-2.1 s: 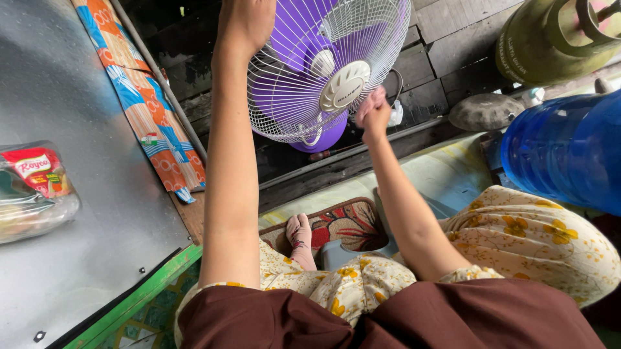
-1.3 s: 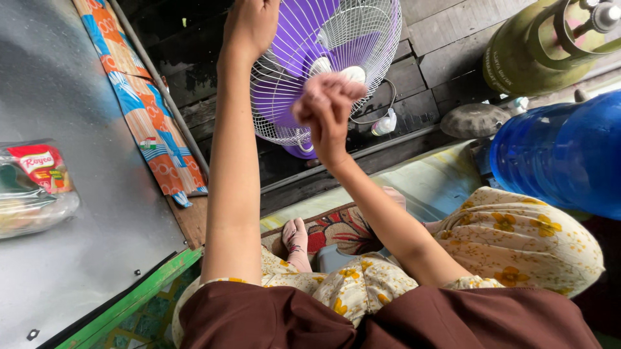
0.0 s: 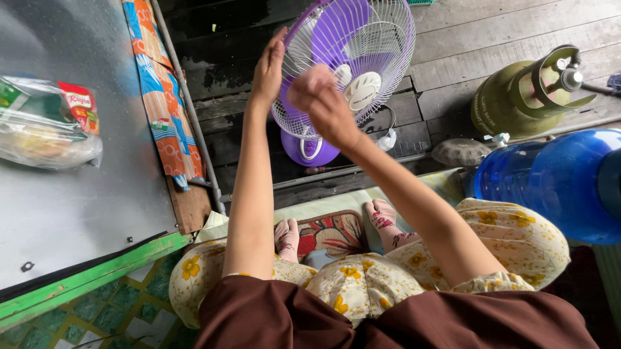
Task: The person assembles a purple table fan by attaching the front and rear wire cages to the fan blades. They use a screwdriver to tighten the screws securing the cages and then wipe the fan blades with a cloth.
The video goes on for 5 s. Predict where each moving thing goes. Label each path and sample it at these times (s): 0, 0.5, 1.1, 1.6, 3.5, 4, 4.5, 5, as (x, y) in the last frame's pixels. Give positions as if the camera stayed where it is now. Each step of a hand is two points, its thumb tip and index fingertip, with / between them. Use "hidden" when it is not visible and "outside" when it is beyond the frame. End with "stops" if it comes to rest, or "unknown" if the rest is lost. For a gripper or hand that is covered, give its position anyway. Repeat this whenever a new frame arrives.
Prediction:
purple table fan: (338, 76) (340, 74) (346, 83) (349, 83) (369, 72) stops
pink cloth: (310, 85) (305, 21) (295, 100) (290, 139) hidden (406, 81) (336, 150) (367, 129)
left hand: (277, 43)/(284, 28) (251, 39)/(285, 29) (353, 51)/(325, 19) (351, 52)/(329, 39) (362, 41)/(344, 9) (362, 40)/(342, 1) (362, 39)/(342, 13) (361, 42)/(342, 19)
right hand: (305, 103)/(299, 91) (283, 66)/(275, 48) (279, 141)/(265, 125) (302, 147)/(299, 141) unknown

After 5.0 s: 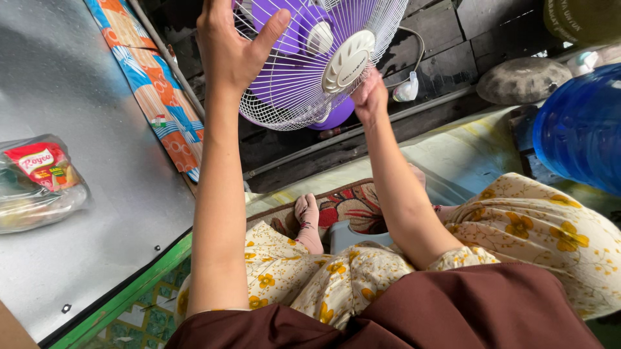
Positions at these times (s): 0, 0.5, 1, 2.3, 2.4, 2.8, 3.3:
purple table fan: (315, 50) (311, 56) (306, 61) (306, 64) (308, 65) (303, 63) (303, 65)
pink cloth: (364, 87) (306, 136) (344, 97) (349, 48) (349, 53) (361, 65) (358, 46)
right hand: (371, 69)/(363, 57) (318, 117)/(305, 118) (346, 100)/(356, 85) (347, 76)/(344, 58) (351, 64)/(353, 46) (368, 63)/(372, 43) (364, 52)/(377, 29)

